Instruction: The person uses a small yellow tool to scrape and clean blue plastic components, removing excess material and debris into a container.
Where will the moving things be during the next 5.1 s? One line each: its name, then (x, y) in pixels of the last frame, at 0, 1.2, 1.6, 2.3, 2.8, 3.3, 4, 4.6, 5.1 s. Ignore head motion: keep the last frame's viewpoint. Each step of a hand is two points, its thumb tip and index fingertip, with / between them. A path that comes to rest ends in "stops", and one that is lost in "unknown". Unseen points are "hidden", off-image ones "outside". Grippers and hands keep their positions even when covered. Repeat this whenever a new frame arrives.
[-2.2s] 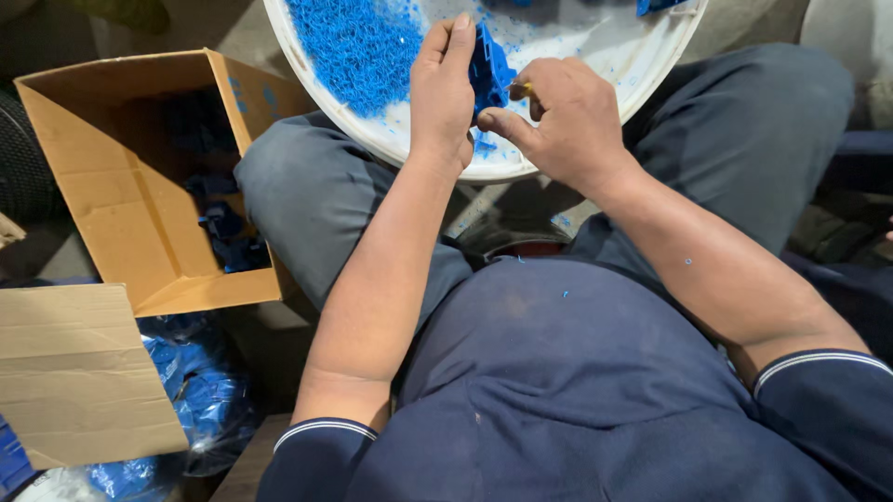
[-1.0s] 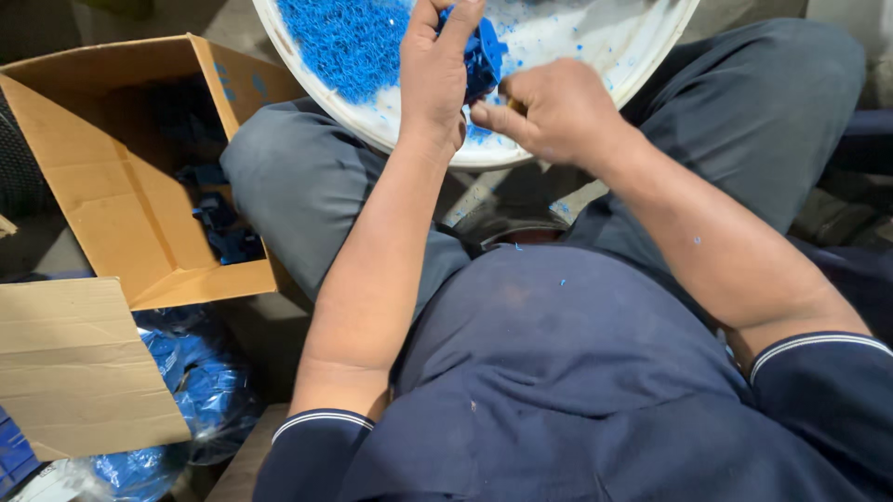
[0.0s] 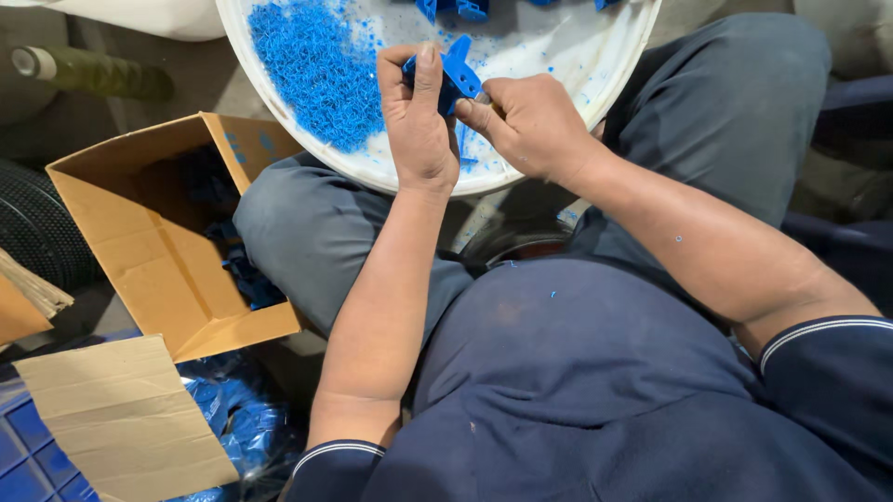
blue plastic component: (455, 75) (453, 99) (460, 91) (470, 104) (465, 96) (468, 90) (468, 112) (460, 120) (458, 118)
small yellow scraping knife: (493, 103) (495, 128) (512, 89) (499, 111) (499, 127) (514, 82) (502, 86) (489, 97) (488, 118)
left hand: (427, 58)/(427, 62) (426, 52)/(432, 71) (431, 58)/(446, 68) (434, 53)/(451, 76) (427, 53)/(441, 78) (462, 60)/(428, 46) (453, 75)/(447, 76) (446, 80)/(434, 82) (444, 78)/(431, 78)
right hand: (459, 109)/(487, 122) (477, 142)/(496, 119) (476, 131)/(499, 86) (468, 145)/(503, 117) (470, 148)/(512, 144) (486, 98)/(498, 98) (469, 154)/(496, 92) (462, 170)/(494, 107) (456, 165)/(504, 129)

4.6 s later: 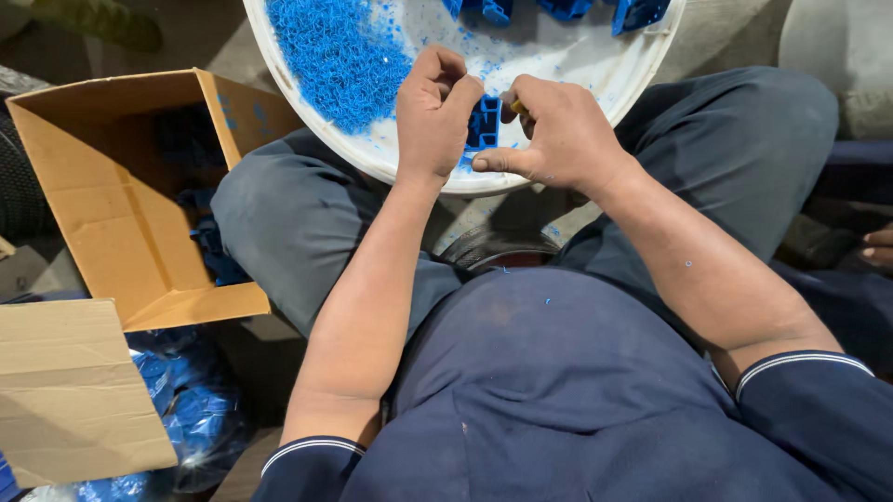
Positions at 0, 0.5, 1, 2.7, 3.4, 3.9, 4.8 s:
blue plastic component: (483, 123) (482, 121) (481, 110) (460, 105) (481, 109) (482, 106) (488, 107)
small yellow scraping knife: (516, 106) (511, 126) hidden (502, 92) (526, 92) stops
left hand: (477, 82)/(465, 81) (476, 80)/(463, 76) (472, 72)/(459, 72) (463, 81)/(466, 82) (461, 69)/(474, 83) (467, 65)/(476, 80) (475, 65)/(480, 87)
right hand: (479, 172)/(518, 117) (473, 166)/(524, 139) (478, 153)/(512, 113) (481, 118)/(475, 86) (477, 143)/(517, 97) stops

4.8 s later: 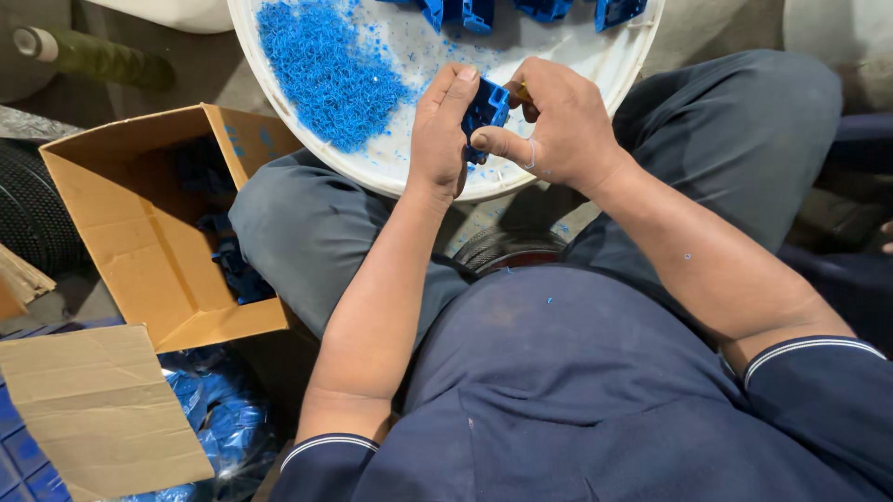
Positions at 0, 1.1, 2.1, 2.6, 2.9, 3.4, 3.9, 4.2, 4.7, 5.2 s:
blue plastic component: (486, 112) (495, 103) (495, 101) (495, 103) (496, 103) (498, 103) (502, 102) stops
small yellow scraping knife: (519, 91) (524, 89) (536, 91) (526, 98) (535, 81) (534, 86) (537, 87) (540, 89) stops
left hand: (468, 70)/(476, 92) (480, 64)/(488, 85) (469, 60)/(481, 85) (475, 62)/(487, 79) (473, 62)/(487, 77) (478, 62)/(493, 77) (480, 65)/(492, 84) stops
right hand: (472, 149)/(519, 102) (483, 135)/(527, 96) (491, 142)/(530, 96) (488, 142)/(532, 113) (492, 144)/(531, 97) (490, 145)/(534, 97) (490, 143)/(535, 97) (490, 145)/(537, 98) (491, 148)/(537, 101) (492, 152)/(538, 105)

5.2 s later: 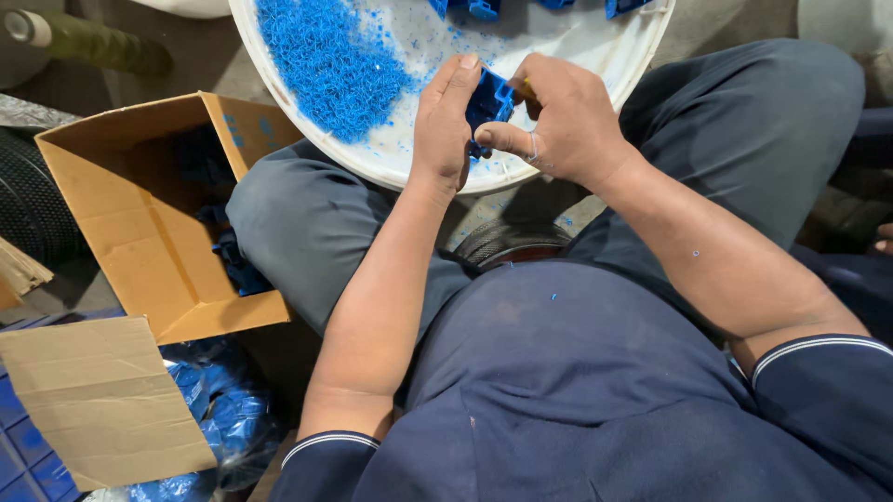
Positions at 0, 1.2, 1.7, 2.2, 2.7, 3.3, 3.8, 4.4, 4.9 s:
blue plastic component: (490, 103) (483, 104) (482, 102) (493, 93) (495, 89) (484, 85) (489, 85) (481, 98) (482, 114)
small yellow scraping knife: (525, 88) (517, 91) (524, 116) (522, 89) (520, 105) (523, 95) (522, 104) (530, 92) (509, 93)
left hand: (470, 60)/(483, 77) (464, 60)/(477, 82) (460, 58)/(472, 87) (465, 60)/(478, 80) (469, 60)/(478, 78) (478, 82)/(470, 71) (483, 93)/(474, 76) (463, 56)/(475, 70) (472, 62)/(478, 90)
right hand: (477, 147)/(526, 99) (471, 149)/(517, 99) (484, 136)/(528, 130) (484, 128)/(526, 89) (483, 125)/(531, 115) (485, 126)/(524, 105) (482, 125)/(533, 121) (485, 136)/(524, 100) (477, 174)/(513, 102)

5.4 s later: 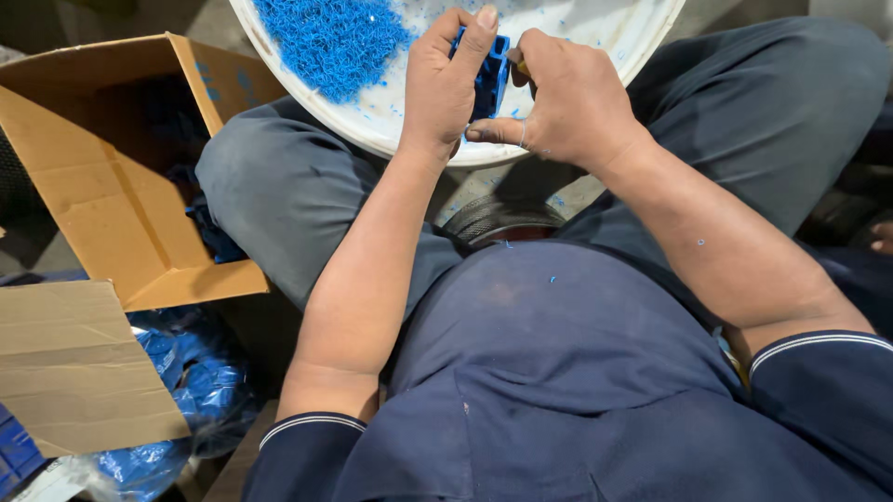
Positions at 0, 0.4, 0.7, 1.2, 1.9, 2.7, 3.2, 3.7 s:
blue plastic component: (490, 78) (489, 72) (488, 69) (487, 66) (505, 33) (453, 74) (425, 53) (362, 64)
small yellow scraping knife: (520, 63) (512, 89) (516, 68) (513, 65) (514, 33) (515, 0) outside (493, 63)
left hand: (489, 19)/(488, 52) (485, 15)/(486, 49) (480, 7)/(484, 45) (479, 5)/(483, 40) (508, 6)/outside (475, 61)/(448, 22) (452, 54)/(419, 18) (349, 10)/(355, 19)
right hand: (475, 142)/(525, 72) (476, 134)/(524, 92) (472, 133)/(518, 69) (474, 129)/(516, 67) (486, 91)/(542, 99) (517, 30)/outside outside (482, 86)/(477, 30)

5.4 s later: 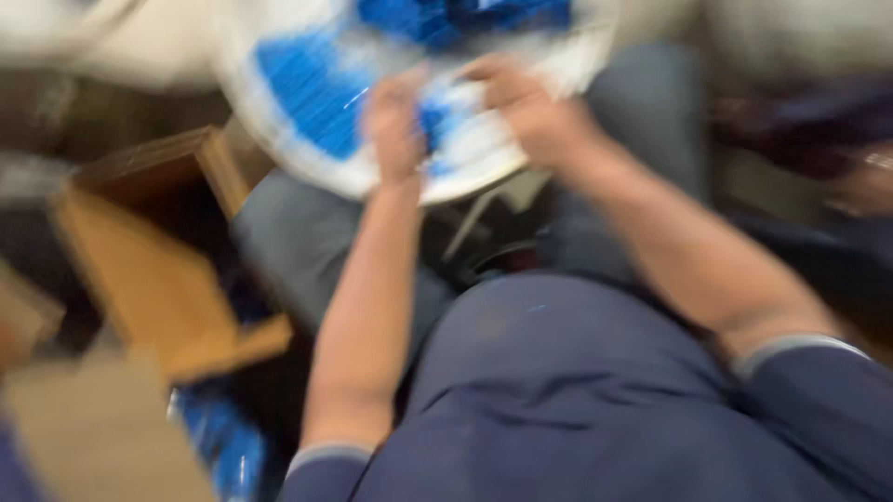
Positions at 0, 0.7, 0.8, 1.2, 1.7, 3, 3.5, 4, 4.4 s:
blue plastic component: (426, 131) (438, 89) (437, 87) (435, 77) (437, 83) (439, 116) (404, 108) (396, 111) (395, 112)
small yellow scraping knife: hidden (483, 97) (482, 96) (475, 97) (473, 108) (476, 108) outside hidden hidden
left hand: (410, 80)/(410, 82) (427, 58)/(415, 61) (427, 59)/(413, 58) (438, 63)/(417, 56) (440, 56)/(421, 61) (427, 76)/(414, 95) (391, 47)/(387, 81) (381, 60)/(379, 86) (381, 59)/(377, 87)
right hand: (490, 101)/(471, 75) (444, 141)/(474, 106) (445, 136)/(477, 109) (444, 117)/(485, 120) (449, 124)/(488, 126) (448, 152)/(467, 113) (758, 115)/outside outside outside

